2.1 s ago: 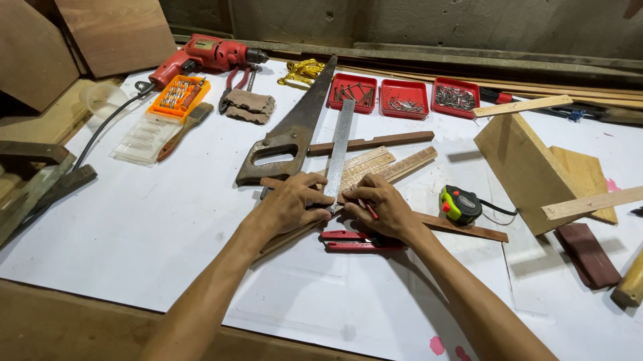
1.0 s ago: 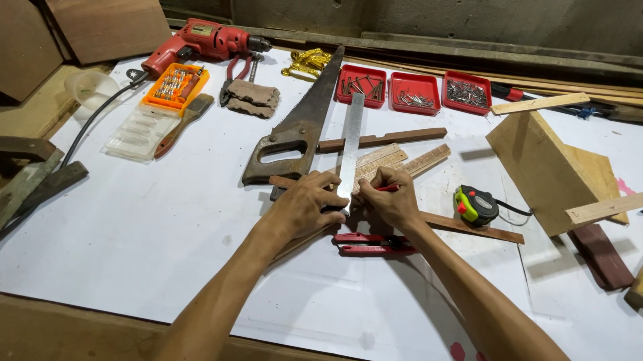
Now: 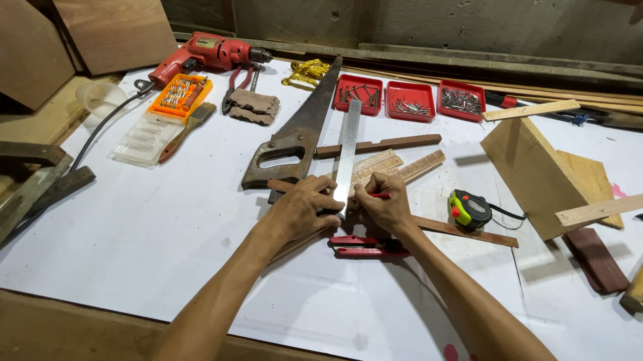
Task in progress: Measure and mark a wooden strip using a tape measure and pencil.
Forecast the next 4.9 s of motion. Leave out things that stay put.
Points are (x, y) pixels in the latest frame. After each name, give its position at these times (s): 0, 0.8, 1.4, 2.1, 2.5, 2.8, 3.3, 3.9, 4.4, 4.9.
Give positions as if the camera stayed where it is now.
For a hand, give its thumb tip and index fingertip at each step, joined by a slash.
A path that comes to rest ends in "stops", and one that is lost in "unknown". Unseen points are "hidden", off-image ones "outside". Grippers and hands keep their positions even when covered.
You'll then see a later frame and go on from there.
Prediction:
metal try square: (346, 168) (336, 167) (329, 158) (225, 175) (223, 183) (226, 185) (212, 186) stops
red pencil: (380, 196) (380, 189) (372, 233) stops
left hand: (338, 226)/(343, 208) (340, 215)/(332, 206) (330, 213)/(328, 205) (201, 231)/(211, 233) (213, 245)/(206, 241) (217, 238)/(214, 232) (305, 227)/(292, 219) (323, 208)/(314, 201) (331, 207)/(322, 202) (376, 244)/(355, 241)
right hand: (357, 185)/(368, 199) (358, 179)/(352, 182) (387, 217)/(357, 213) (245, 238)/(209, 210) (232, 240)/(215, 220) (241, 242)/(223, 218) (348, 208)/(348, 195) (372, 210)/(367, 197) (378, 216)/(372, 201) (389, 261)/(388, 243)

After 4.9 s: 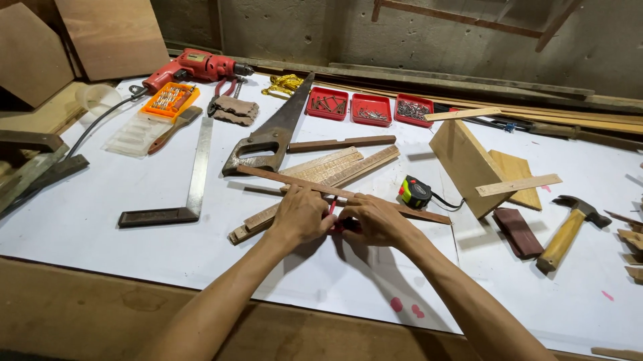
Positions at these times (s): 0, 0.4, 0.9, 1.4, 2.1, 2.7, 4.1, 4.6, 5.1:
long reddish-brown wooden strip: (344, 195) (344, 195) (344, 195) (344, 195) (344, 195) (350, 179) (384, 203) (386, 201) (393, 198)
hand saw: (276, 130) (276, 130) (270, 122) (273, 124) (250, 103) (284, 140) (307, 168) (308, 166) (310, 155)
left hand: (336, 221)/(319, 220) (341, 240)/(330, 224) (283, 159)/(273, 155) (272, 170)/(258, 163) (253, 151)/(236, 144) (277, 167)/(271, 173) (307, 196)/(293, 168) (311, 195)/(297, 168) (304, 191)/(291, 162)
right hand: (344, 233)/(344, 219) (355, 232)/(353, 220) (308, 165)/(301, 151) (281, 150)/(270, 137) (291, 163)/(289, 152) (298, 174)/(288, 160) (317, 184)/(318, 179) (320, 184)/(319, 179) (323, 183)/(321, 173)

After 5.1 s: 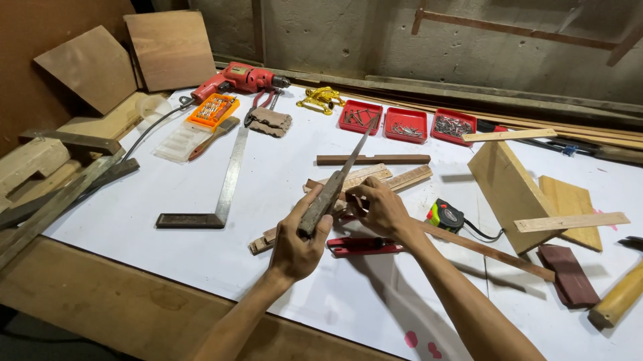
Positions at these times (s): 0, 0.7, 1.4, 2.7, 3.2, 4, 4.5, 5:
long reddish-brown wooden strip: (426, 228) (429, 226) (434, 228) (421, 238) stops
hand saw: (340, 178) (345, 186) (338, 188) (339, 205) (336, 202) (339, 206) (337, 207) (335, 211)
left hand: (328, 218)/(319, 186) (328, 236)/(320, 201) (322, 239)/(313, 201) (332, 244)/(325, 211) (331, 241)/(321, 211) (331, 247)/(324, 215) (329, 247)/(322, 215) (324, 255)/(318, 222)
right hand: (351, 207)/(350, 196) (347, 193)/(351, 197) (346, 201)/(351, 200) (341, 217)/(346, 210) (344, 213)/(349, 212) (346, 209)/(354, 210) stops

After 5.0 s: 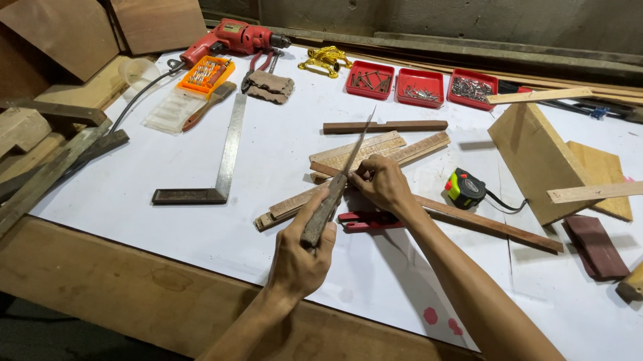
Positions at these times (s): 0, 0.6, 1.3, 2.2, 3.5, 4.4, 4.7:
hand saw: (342, 178) (344, 173) (341, 164) (340, 171) (349, 176) (349, 161) (346, 182)
left hand: (331, 224)/(323, 190) (335, 217)/(328, 184) (338, 203)/(330, 170) (330, 210)/(324, 177) (340, 220)/(332, 184) (340, 203)/(333, 171) (334, 227)/(325, 190)

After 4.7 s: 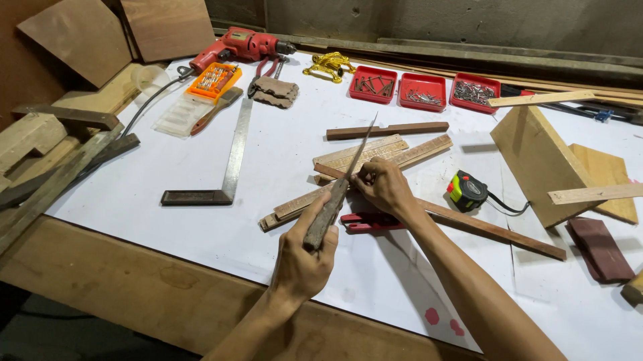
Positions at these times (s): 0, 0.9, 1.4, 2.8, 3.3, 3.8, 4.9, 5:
long reddish-brown wooden strip: (436, 210) (432, 212) (431, 211) (426, 213) (430, 206) (491, 244) outside outside
hand saw: (344, 183) (343, 175) (340, 176) (333, 161) (335, 163) (383, 178) (320, 153) (320, 153)
left hand: (332, 226)/(323, 190) (337, 219)/(328, 183) (332, 222)/(323, 184) (324, 208)/(316, 174) (319, 220)/(312, 181) (365, 231)/(355, 188) (469, 249)/(480, 224) (494, 262)/(495, 246)
right hand: (354, 178)/(360, 181) (352, 183)/(355, 182) (351, 179)/(353, 179) (344, 187)/(352, 180) (345, 172)/(355, 170) (385, 182)/(388, 180) (481, 252)/(484, 244) (517, 272)/(519, 261)

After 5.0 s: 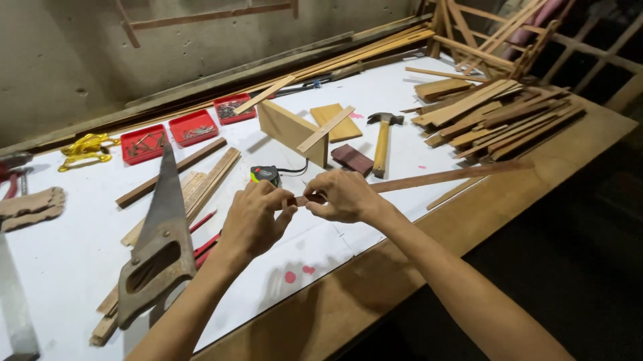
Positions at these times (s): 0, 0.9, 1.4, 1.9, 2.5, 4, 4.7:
long reddish-brown wooden strip: (412, 182) (435, 81) (501, 39) (510, 40) (538, 83) (479, 91) (471, 88)
left hand: (294, 210)/(289, 199) (338, 100)/(330, 112) (401, 56)/(392, 68) (434, 64)/(426, 75) (469, 95)/(456, 103) (425, 98)/(419, 97) (419, 97)/(413, 88)
right hand: (310, 206)/(310, 198) (342, 105)/(346, 103) (404, 61)/(406, 57) (451, 70)/(446, 57) (481, 101)/(476, 93) (441, 105)/(435, 91) (442, 106)/(435, 92)

